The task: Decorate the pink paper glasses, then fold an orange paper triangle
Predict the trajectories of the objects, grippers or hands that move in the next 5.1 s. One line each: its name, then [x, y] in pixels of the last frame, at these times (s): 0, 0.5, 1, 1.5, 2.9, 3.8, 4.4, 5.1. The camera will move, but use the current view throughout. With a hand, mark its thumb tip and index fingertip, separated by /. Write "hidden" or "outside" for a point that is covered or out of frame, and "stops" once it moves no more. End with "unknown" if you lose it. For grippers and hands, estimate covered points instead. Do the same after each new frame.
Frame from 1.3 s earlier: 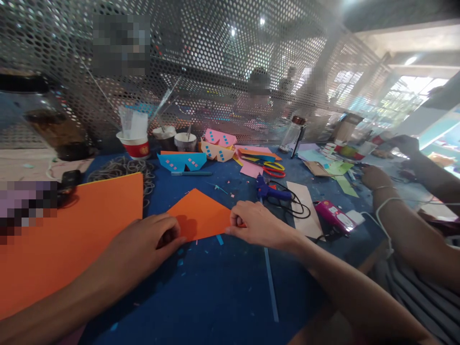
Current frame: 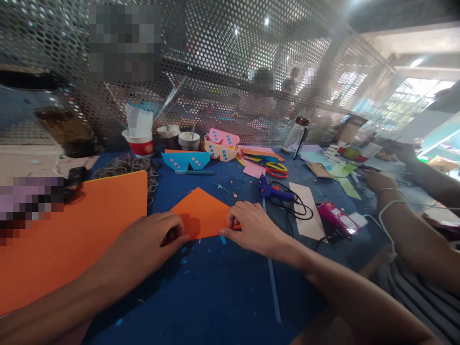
left hand: [191, 233]/[175, 242] [191, 234]/[174, 243] [191, 234]/[173, 244] [192, 233]/[173, 243] [188, 234]/[174, 243] [183, 237]/[172, 241] [179, 236]/[170, 241] [174, 238]/[160, 245]
right hand: [221, 231]/[231, 229] [231, 226]/[236, 226] [225, 230]/[233, 229] stops

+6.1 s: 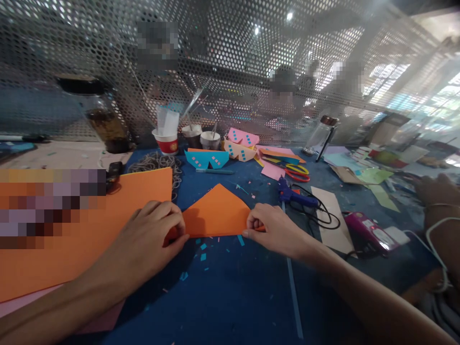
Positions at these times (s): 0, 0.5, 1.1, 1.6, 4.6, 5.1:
left hand: [187, 233]/[177, 238] [188, 236]/[175, 243] [184, 235]/[171, 243] [181, 235]/[167, 241] [167, 238]/[164, 235] unknown

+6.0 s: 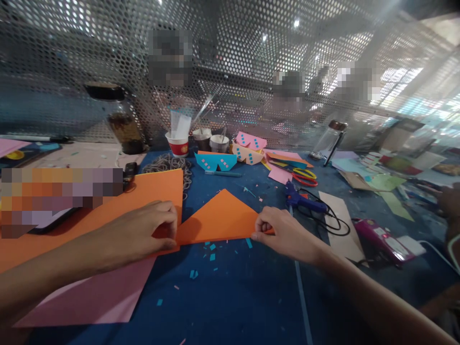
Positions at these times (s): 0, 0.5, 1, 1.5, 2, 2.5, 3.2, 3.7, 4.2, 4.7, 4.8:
right hand: [254, 233]/[260, 235] [255, 233]/[260, 235] [256, 233]/[261, 235] [261, 233]/[260, 232] [264, 232]/[262, 232] [261, 230]/[263, 233] [263, 231]/[264, 232] [262, 228]/[263, 231] [265, 231]/[266, 232] [269, 232]/[267, 230] [271, 231]/[267, 230]

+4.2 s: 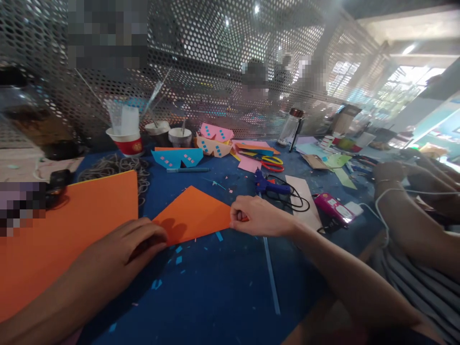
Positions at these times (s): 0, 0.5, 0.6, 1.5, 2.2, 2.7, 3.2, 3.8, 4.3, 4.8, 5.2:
right hand: [236, 222]/[237, 223] [240, 222]/[237, 220] [241, 221]/[237, 221] [255, 216]/[240, 218] [250, 211]/[238, 218] [218, 231]/[217, 230] [215, 232]/[217, 229] [215, 226]/[218, 229] [211, 237]/[214, 231] [211, 236]/[214, 234] [217, 232]/[217, 234]

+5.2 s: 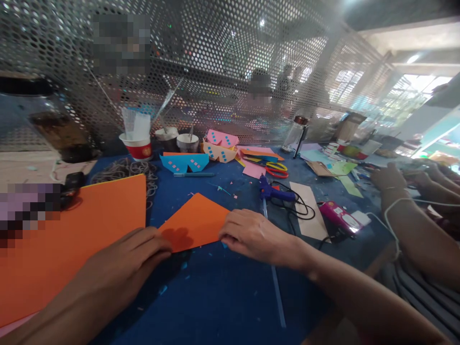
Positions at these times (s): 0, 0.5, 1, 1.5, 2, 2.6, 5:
right hand: [222, 238]/[221, 239] [230, 234]/[227, 238] [230, 233]/[230, 236] [233, 233]/[234, 234] [233, 231]/[235, 232] [231, 229]/[239, 230] [237, 224]/[243, 227]

